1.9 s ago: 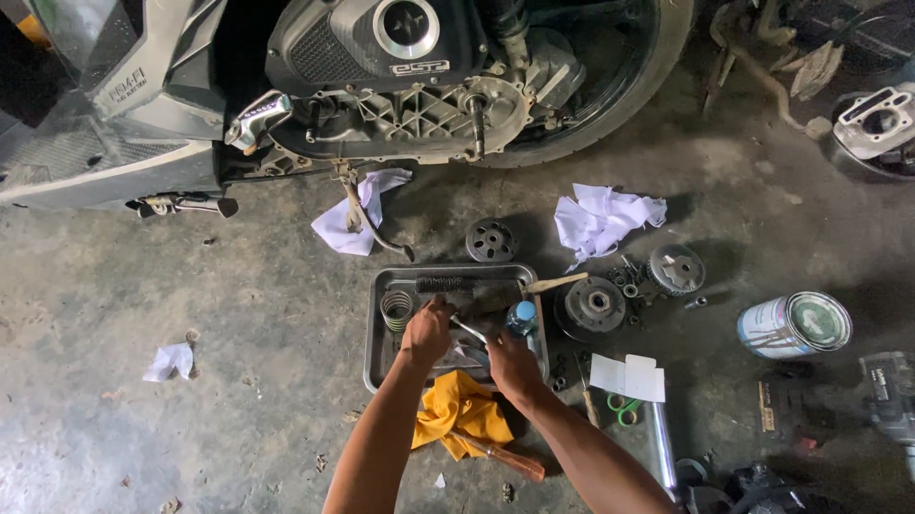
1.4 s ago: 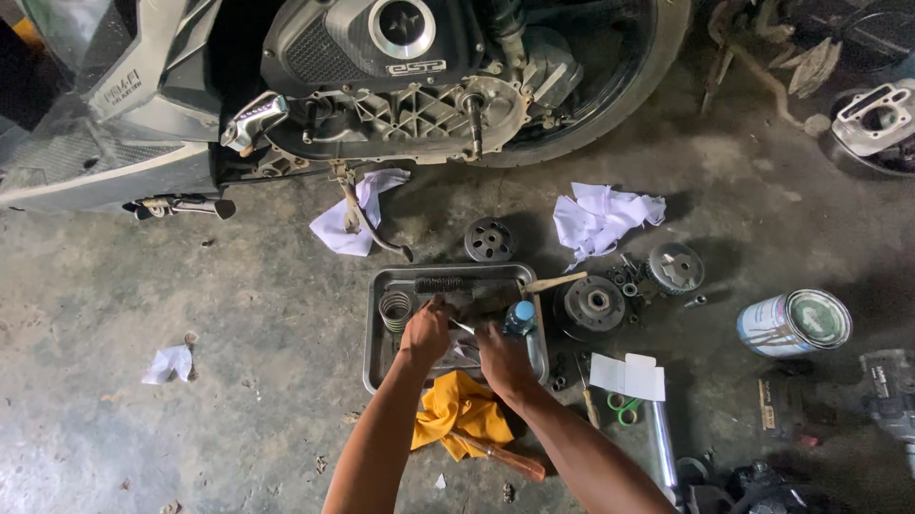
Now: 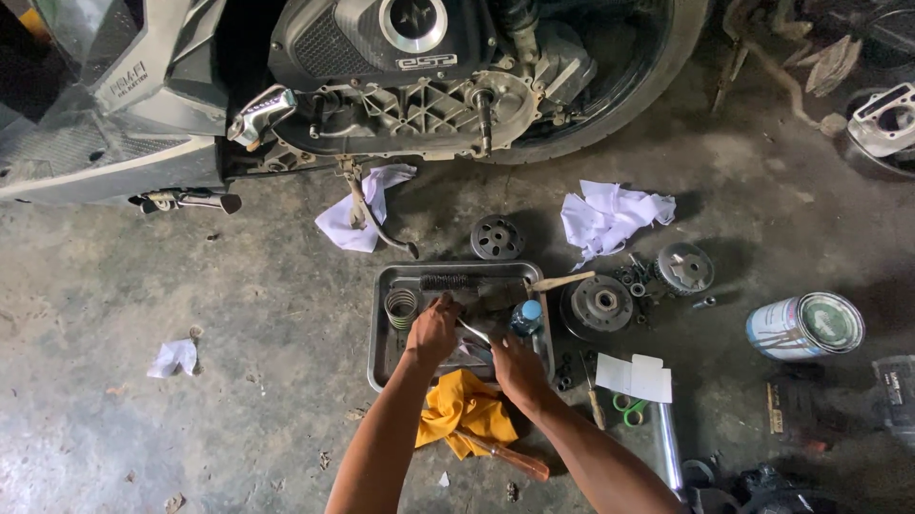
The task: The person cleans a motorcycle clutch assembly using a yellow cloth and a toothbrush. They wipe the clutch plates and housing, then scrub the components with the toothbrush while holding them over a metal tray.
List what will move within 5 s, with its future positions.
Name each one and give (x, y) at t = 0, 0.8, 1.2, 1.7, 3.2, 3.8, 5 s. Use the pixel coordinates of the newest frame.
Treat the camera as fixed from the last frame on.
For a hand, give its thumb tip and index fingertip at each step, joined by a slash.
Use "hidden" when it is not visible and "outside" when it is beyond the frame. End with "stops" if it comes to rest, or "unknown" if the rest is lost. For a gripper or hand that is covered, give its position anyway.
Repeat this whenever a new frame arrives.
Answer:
left hand: (448, 322)/(460, 312) (447, 323)/(453, 294) (450, 323)/(455, 293) (450, 323)/(452, 293) stops
right hand: (496, 352)/(492, 340) (487, 348)/(481, 343) (485, 342)/(485, 341) (483, 344)/(487, 349) (490, 337)/(484, 330) (491, 338)/(490, 332) (476, 346)/(483, 355)

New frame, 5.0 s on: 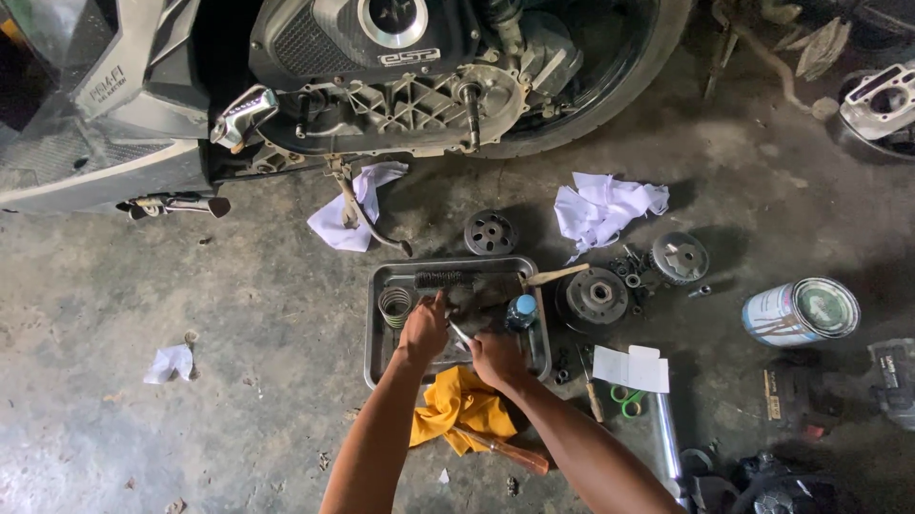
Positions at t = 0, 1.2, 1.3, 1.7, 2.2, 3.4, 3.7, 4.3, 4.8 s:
right hand: (471, 345)/(478, 354) (484, 340)/(489, 336) (487, 339)/(487, 331) (485, 350)/(484, 348) (480, 353)/(480, 353) (479, 337)/(479, 337) (482, 347)/(486, 355) (490, 343)/(492, 334) (480, 337)/(485, 332)

